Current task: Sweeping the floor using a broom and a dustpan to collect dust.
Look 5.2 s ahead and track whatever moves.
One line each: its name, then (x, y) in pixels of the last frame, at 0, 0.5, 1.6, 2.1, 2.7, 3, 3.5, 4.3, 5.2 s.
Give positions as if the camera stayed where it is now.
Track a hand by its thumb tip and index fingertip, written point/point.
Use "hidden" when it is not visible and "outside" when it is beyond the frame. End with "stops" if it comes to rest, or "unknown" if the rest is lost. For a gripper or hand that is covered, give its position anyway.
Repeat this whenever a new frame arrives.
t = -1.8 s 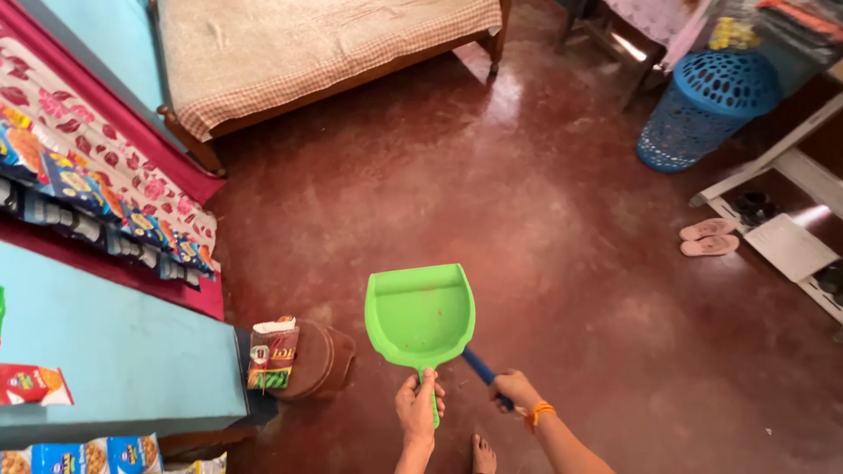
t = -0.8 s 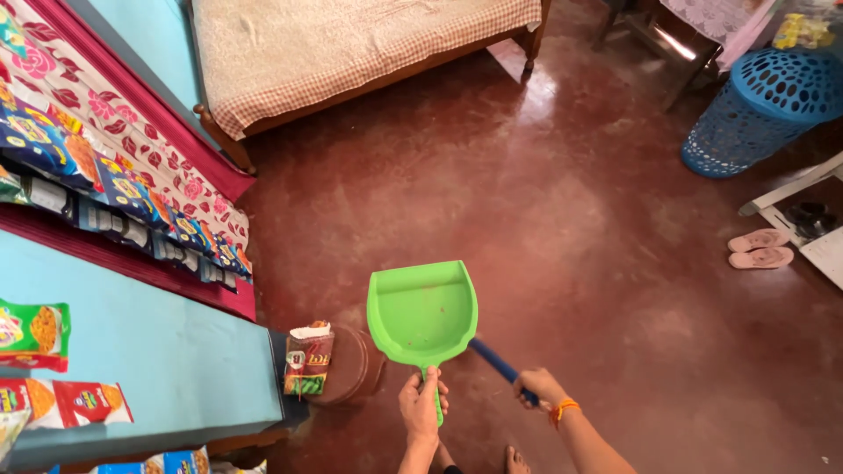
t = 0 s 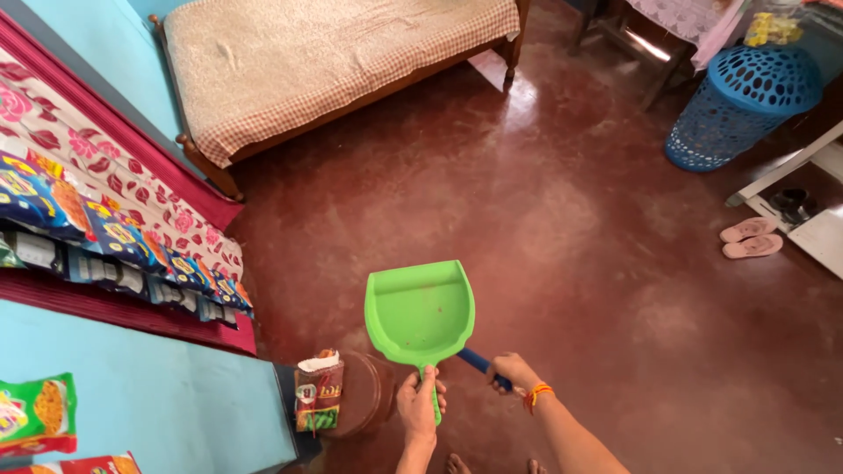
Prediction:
green plastic dustpan: (420, 320) (417, 310) (411, 280) (394, 264) (374, 253) (367, 245) (358, 234) (335, 229) (325, 215)
grass broom with blue handle: (470, 358) (475, 288) (464, 295) (458, 283) (423, 293) (437, 268) (399, 282) (394, 267) (380, 195)
left hand: (428, 367)/(438, 374) (426, 357)/(436, 363) (430, 319)/(439, 324) (411, 303)/(420, 308) (390, 289)/(399, 296) (378, 281)/(389, 287) (369, 271)/(379, 277) (352, 260)/(362, 266) (345, 242)/(355, 248)
right hand: (489, 375)/(489, 368) (477, 334)/(485, 319) (463, 307)/(463, 296) (476, 305)/(479, 305) (433, 304)/(431, 302) (449, 292)/(451, 291) (403, 292)/(402, 279) (393, 278)/(396, 262) (395, 236)/(401, 224)

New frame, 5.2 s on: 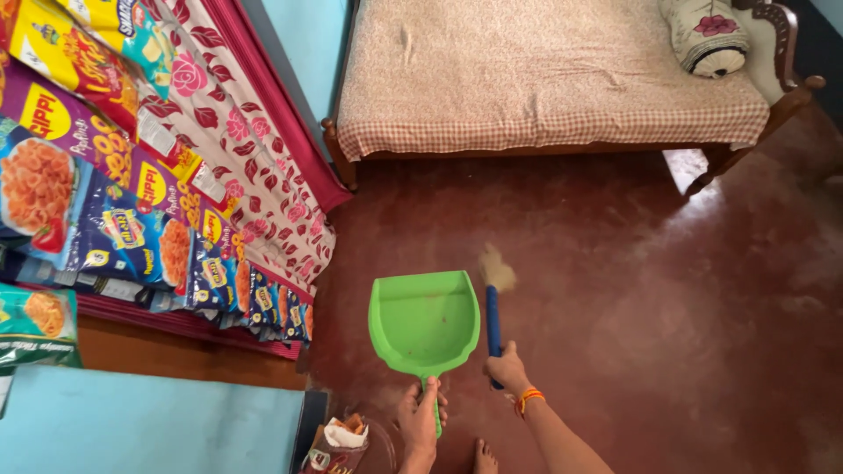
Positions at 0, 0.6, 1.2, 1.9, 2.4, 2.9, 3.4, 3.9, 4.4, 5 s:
green plastic dustpan: (424, 328) (423, 305) (422, 280) (418, 251) (414, 245) (424, 233) (418, 218) (415, 205) (408, 192) (390, 174)
grass broom with blue handle: (493, 304) (490, 334) (457, 332) (465, 299) (480, 292) (462, 294) (487, 246) (459, 252) (474, 211) (436, 236)
left hand: (431, 379)/(438, 386) (429, 351)/(437, 359) (426, 325)/(433, 333) (417, 292)/(424, 302) (409, 284)/(416, 295) (418, 271)/(425, 281) (415, 254)/(422, 264) (415, 240)/(422, 249) (405, 225)/(412, 234) (386, 206)/(392, 216)
right hand: (487, 365)/(500, 350) (511, 365)/(513, 366) (459, 339)/(462, 337) (458, 312)/(471, 305) (481, 320)/(484, 322) (454, 291)/(458, 283) (490, 274)/(493, 275) (457, 259)/(460, 255) (463, 246)/(474, 243) (436, 250)/(440, 250)

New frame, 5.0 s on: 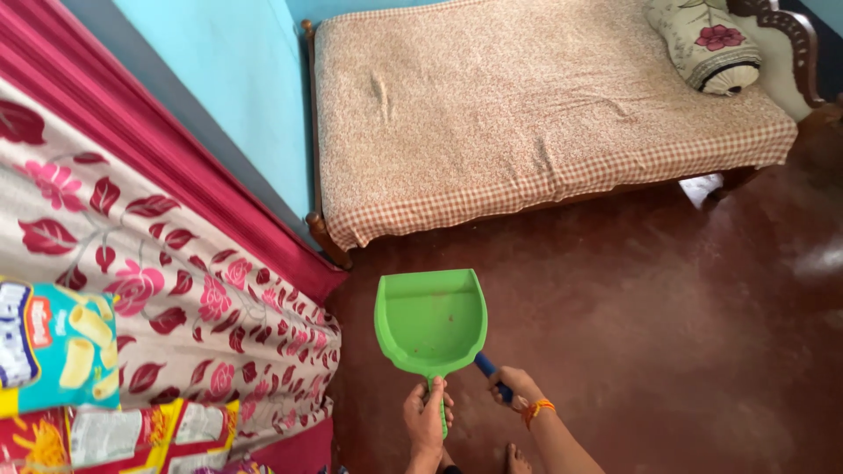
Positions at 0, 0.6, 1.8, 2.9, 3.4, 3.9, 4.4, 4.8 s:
green plastic dustpan: (431, 327) (426, 316) (400, 285) (406, 232) (417, 202) (450, 201) (438, 229) (451, 222)
grass broom with blue handle: (483, 363) (454, 368) (445, 336) (480, 260) (467, 255) (463, 273) (469, 273) (522, 240)
left hand: (437, 378)/(446, 386) (425, 366)/(433, 374) (404, 328)/(413, 337) (396, 269)/(403, 279) (400, 235)/(404, 248) (429, 234)/(432, 245) (412, 260)/(414, 270) (423, 248)/(424, 260)
right hand: (489, 383)/(493, 382) (452, 376)/(453, 363) (443, 343)/(442, 333) (451, 306)/(466, 304) (450, 292)/(459, 290) (457, 301)/(463, 298) (460, 282)/(472, 280) (468, 285)/(476, 283)

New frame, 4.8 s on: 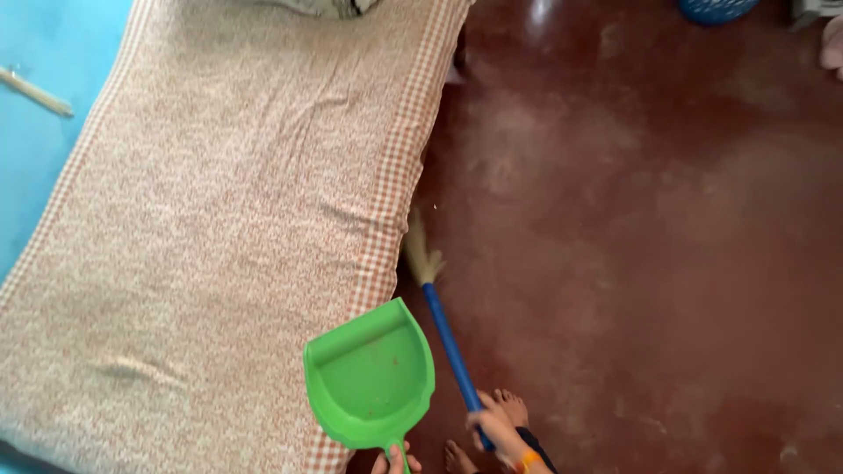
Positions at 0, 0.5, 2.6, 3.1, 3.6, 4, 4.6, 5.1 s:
green plastic dustpan: (370, 381) (361, 377) hidden hidden (367, 366) (356, 377) (379, 385) (394, 358)
grass broom with blue handle: (437, 313) (416, 301) (411, 325) (494, 266) (452, 386) (513, 317) (453, 400) (473, 356)
right hand: (469, 422)/(465, 399) (456, 370)/(457, 343) (450, 378)/(453, 354) (495, 335)/(506, 322) (484, 432)/(488, 429) (536, 381)/(536, 365) (492, 447)/(489, 407) (475, 411)/(492, 373)

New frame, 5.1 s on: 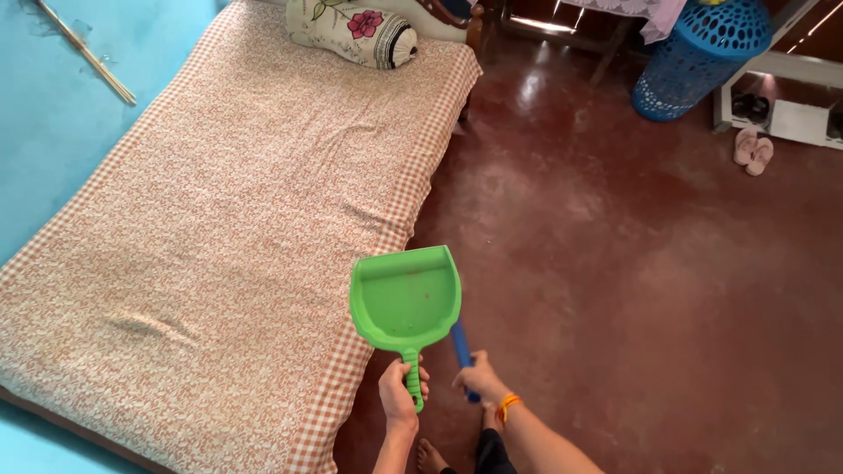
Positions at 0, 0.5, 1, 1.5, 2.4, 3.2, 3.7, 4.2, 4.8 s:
green plastic dustpan: (406, 304) (425, 298) (444, 286) (469, 271) (435, 256) (423, 234) (431, 223) (436, 214) (452, 200)
grass broom with blue handle: (458, 337) (453, 355) (482, 329) (509, 308) (500, 273) (495, 269) (467, 288) (513, 230) (477, 271)
left hand: (403, 365)/(421, 359) (423, 358)/(440, 351) (446, 346)/(457, 339) (469, 331)/(481, 326) (427, 312)/(440, 310) (408, 284)/(419, 284) (417, 273)/(429, 272) (425, 261)/(436, 262) (441, 245)/(452, 246)
right hand: (456, 381)/(472, 355) (483, 391)/(481, 368) (487, 364)/(491, 338) (519, 344)/(521, 330) (504, 314)/(509, 300) (492, 308)/(504, 296) (457, 278)/(459, 275) (503, 263)/(508, 262) (489, 292)/(492, 278)

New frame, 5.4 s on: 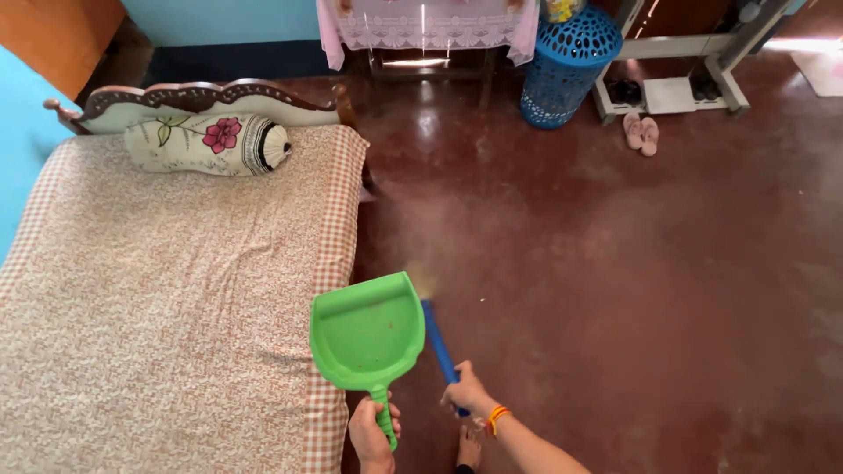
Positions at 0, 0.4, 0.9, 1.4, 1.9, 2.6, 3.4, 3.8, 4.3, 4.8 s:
green plastic dustpan: (369, 337) (354, 337) (325, 322) (325, 305) (351, 297) (438, 289) (431, 284) (445, 277) (396, 275) (380, 262)
grass broom with blue handle: (433, 329) (399, 393) (401, 305) (407, 336) (423, 323) (535, 331) (579, 333) (501, 329) (488, 312) (419, 329)
left hand: (376, 404)/(389, 394) (359, 403)/(373, 395) (327, 387)/(339, 378) (316, 367)/(332, 361) (338, 356)/(352, 353) (418, 346)/(430, 345) (415, 341)/(427, 340) (429, 334)/(442, 332) (387, 333)/(400, 331) (368, 318)/(381, 316)
right hand: (444, 399)/(453, 371) (431, 425)/(422, 397) (405, 374)/(416, 346) (429, 382)/(435, 361) (431, 380)/(443, 355) (527, 399)/(539, 380) (573, 381)/(587, 365) (504, 388)/(516, 359) (506, 358)/(512, 356) (421, 373)/(432, 348)

